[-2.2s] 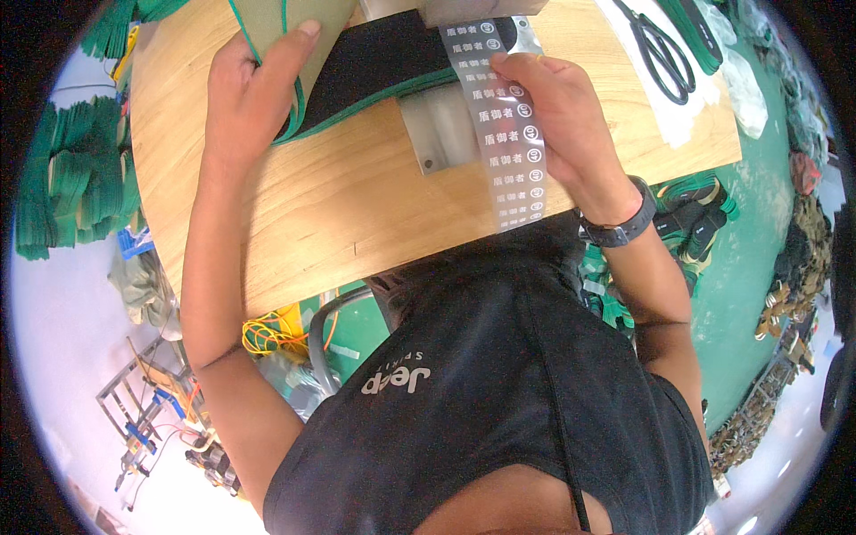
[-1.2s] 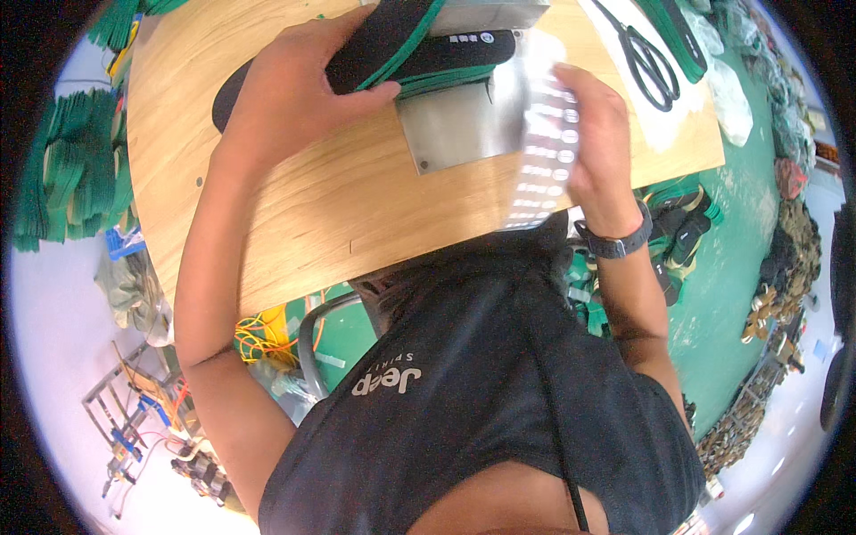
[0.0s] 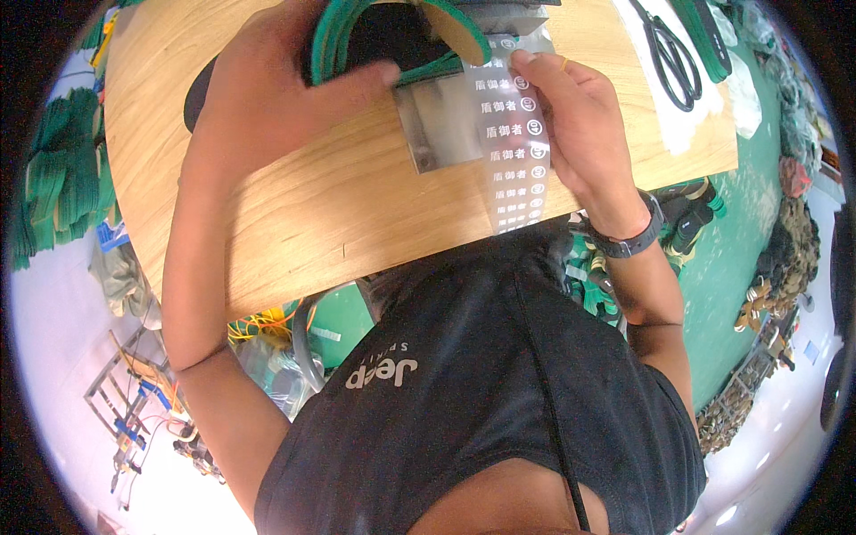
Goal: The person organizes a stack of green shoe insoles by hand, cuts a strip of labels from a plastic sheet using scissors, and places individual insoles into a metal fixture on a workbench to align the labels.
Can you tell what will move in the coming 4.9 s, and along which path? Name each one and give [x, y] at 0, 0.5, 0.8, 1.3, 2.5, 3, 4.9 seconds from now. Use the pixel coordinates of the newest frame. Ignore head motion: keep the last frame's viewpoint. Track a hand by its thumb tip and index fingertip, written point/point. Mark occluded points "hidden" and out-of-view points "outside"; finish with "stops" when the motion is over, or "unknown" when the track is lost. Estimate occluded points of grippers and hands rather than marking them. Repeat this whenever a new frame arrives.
stack of green and black insoles: [350, 47] [347, 35] [300, 59] [299, 58] [338, 42] [278, 42] [285, 63]
clear plastic label strip: [512, 134] [539, 118] [505, 119] [502, 121] [520, 124] [535, 117] [500, 121]
left hand: [354, 67]/[332, 21] [359, 53]/[348, 15] [275, 27]/[273, 22] [251, 32]/[238, 17] [352, 53]/[330, 33] [254, 37]/[252, 20] [247, 44]/[227, 18]
right hand: [522, 52]/[510, 85] [566, 59]/[551, 75] [516, 46]/[505, 70] [502, 56]/[499, 86] [542, 57]/[528, 82] [567, 44]/[551, 59] [499, 55]/[497, 90]

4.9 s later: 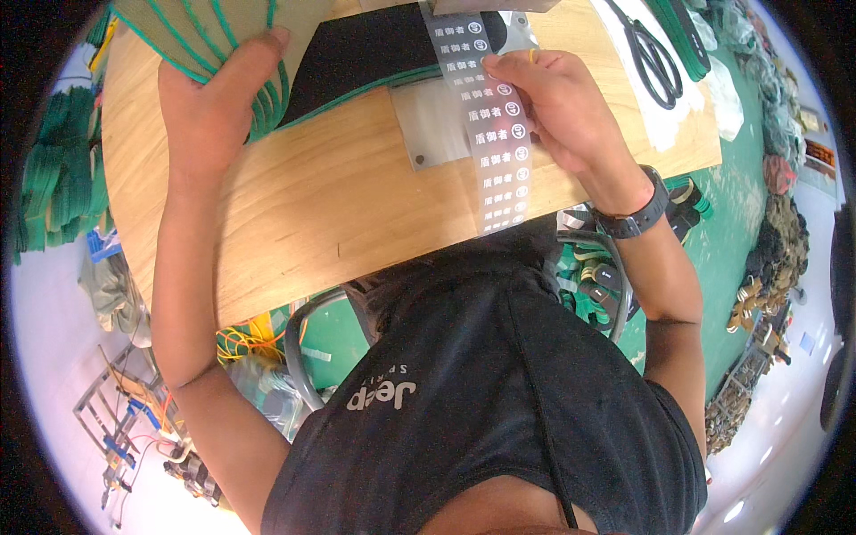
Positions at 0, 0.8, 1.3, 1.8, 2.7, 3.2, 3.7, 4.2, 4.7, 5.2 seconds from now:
stack of green and black insoles: [288, 64] [341, 47] [344, 30] [268, 37] [328, 36] [346, 40] [266, 65] [269, 71] [274, 76] [275, 77]
clear plastic label strip: [492, 123] [483, 135] [536, 125] [496, 110] [498, 127] [545, 137] [488, 122] [488, 120] [504, 120] [494, 120]
left hand: [253, 43]/[235, 17] [365, 64]/[347, 9] [345, 70]/[340, 7] [263, 43]/[263, 30] [327, 64]/[318, 19] [347, 74]/[325, 49] [253, 48]/[236, 28] [260, 58]/[237, 23] [248, 57]/[221, 25] [252, 55]/[227, 26]
right hand: [490, 60]/[489, 93] [486, 58]/[480, 94] [549, 59]/[534, 72] [490, 58]/[484, 83] [488, 55]/[484, 91] [565, 56]/[549, 68] [484, 59]/[480, 91] [477, 57]/[474, 88] [488, 53]/[474, 74] [480, 58]/[471, 82]

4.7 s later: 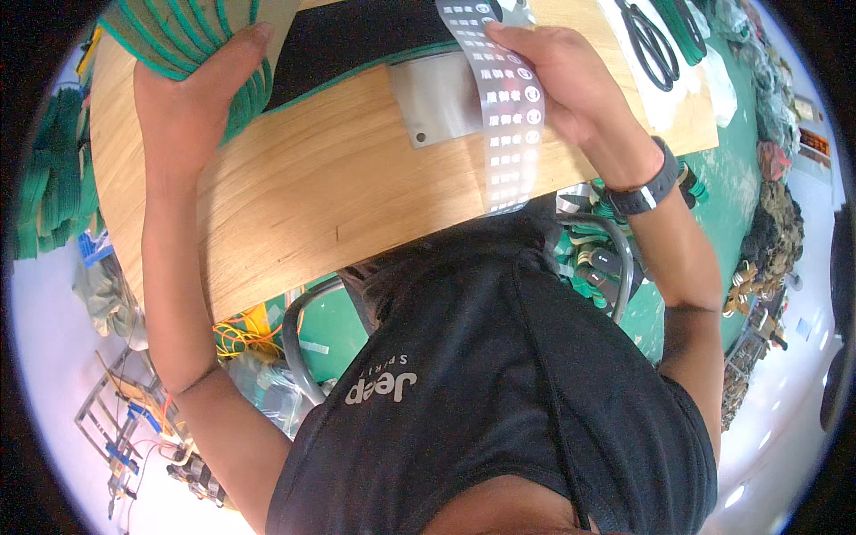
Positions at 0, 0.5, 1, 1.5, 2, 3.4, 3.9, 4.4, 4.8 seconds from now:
stack of green and black insoles: [267, 56] [269, 57] [268, 57] [272, 57] [298, 39] [241, 67] [251, 61] [258, 51] [304, 38]
clear plastic label strip: [506, 99] [495, 98] [492, 102] [493, 103] [496, 114] [484, 96] [485, 104] [485, 110] [482, 117]
left hand: [241, 38]/[213, 7] [245, 35]/[219, 8] [246, 39]/[220, 12] [251, 39]/[216, 6] [288, 51]/[260, 28] [208, 48]/[185, 16] [216, 46]/[180, 6] [237, 56]/[194, 12] [301, 62]/[263, 2]
right hand: [489, 31]/[474, 52] [481, 36]/[471, 61] [475, 32]/[466, 58] [480, 28]/[477, 58] [479, 32]/[478, 63] [475, 32]/[483, 71] stops

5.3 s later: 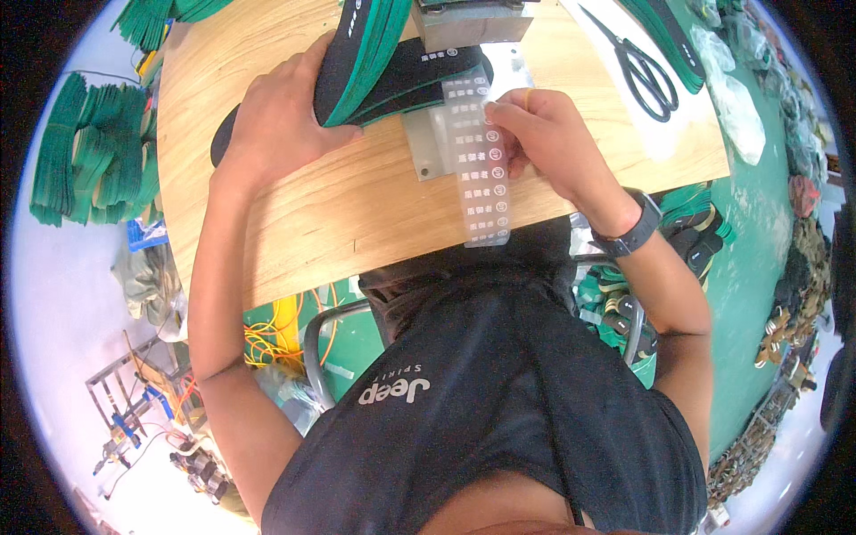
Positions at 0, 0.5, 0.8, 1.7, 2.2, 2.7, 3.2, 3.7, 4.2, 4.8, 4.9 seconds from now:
stack of green and black insoles: [358, 70] [369, 71] [351, 75] [290, 98] [293, 96] [289, 92] [286, 72] [290, 79] [293, 83] [284, 85] [278, 87]
clear plastic label strip: [477, 154] [582, 138] [576, 117] [495, 158] [492, 153] [493, 156] [470, 143] [489, 148] [482, 142] stops
left hand: [344, 129]/[331, 33] [336, 116]/[337, 31] [319, 102]/[308, 49] [274, 94]/[265, 89] [274, 104]/[264, 87] [267, 104]/[256, 83] [266, 102]/[256, 68] [260, 118]/[244, 72] [267, 114]/[255, 72] [248, 117]/[232, 66] [243, 117]/[227, 68]
right hand: [492, 105]/[493, 132] [629, 80]/[615, 81] [657, 78]/[632, 54] [487, 84]/[502, 110] [489, 90]/[494, 111] [490, 95]/[503, 121] [480, 92]/[490, 116] [494, 97]/[505, 124] [484, 92]/[501, 117] stops

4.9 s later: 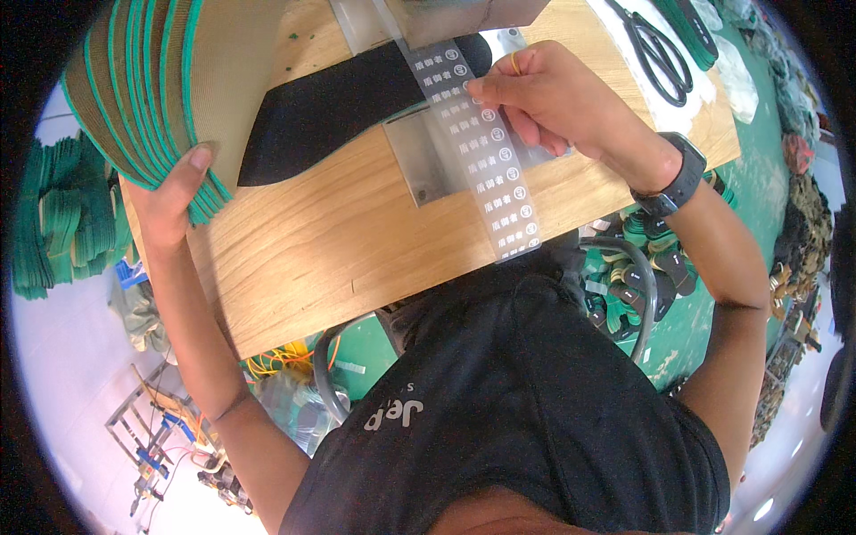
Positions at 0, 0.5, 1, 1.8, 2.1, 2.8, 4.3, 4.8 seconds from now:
stack of green and black insoles: [234, 107] [249, 104] [241, 121] [241, 118] [237, 119] [241, 116] [284, 104] [264, 139]
clear plastic label strip: [477, 144] [483, 150] [487, 146] [488, 147] [486, 146] [488, 148] [560, 105] hidden
left hand: [199, 152]/[171, 98] [214, 146]/[174, 84] [210, 153]/[177, 96] [211, 149]/[180, 95] [213, 153]/[177, 96] [214, 152]/[178, 94] [242, 193]/[208, 117] [247, 205]/[210, 135]
right hand: [476, 85]/[496, 114] [480, 85]/[498, 114] [482, 84]/[503, 113] [483, 81]/[509, 115] [482, 83]/[509, 116] [482, 84]/[504, 117] outside [569, 146]/[547, 114]

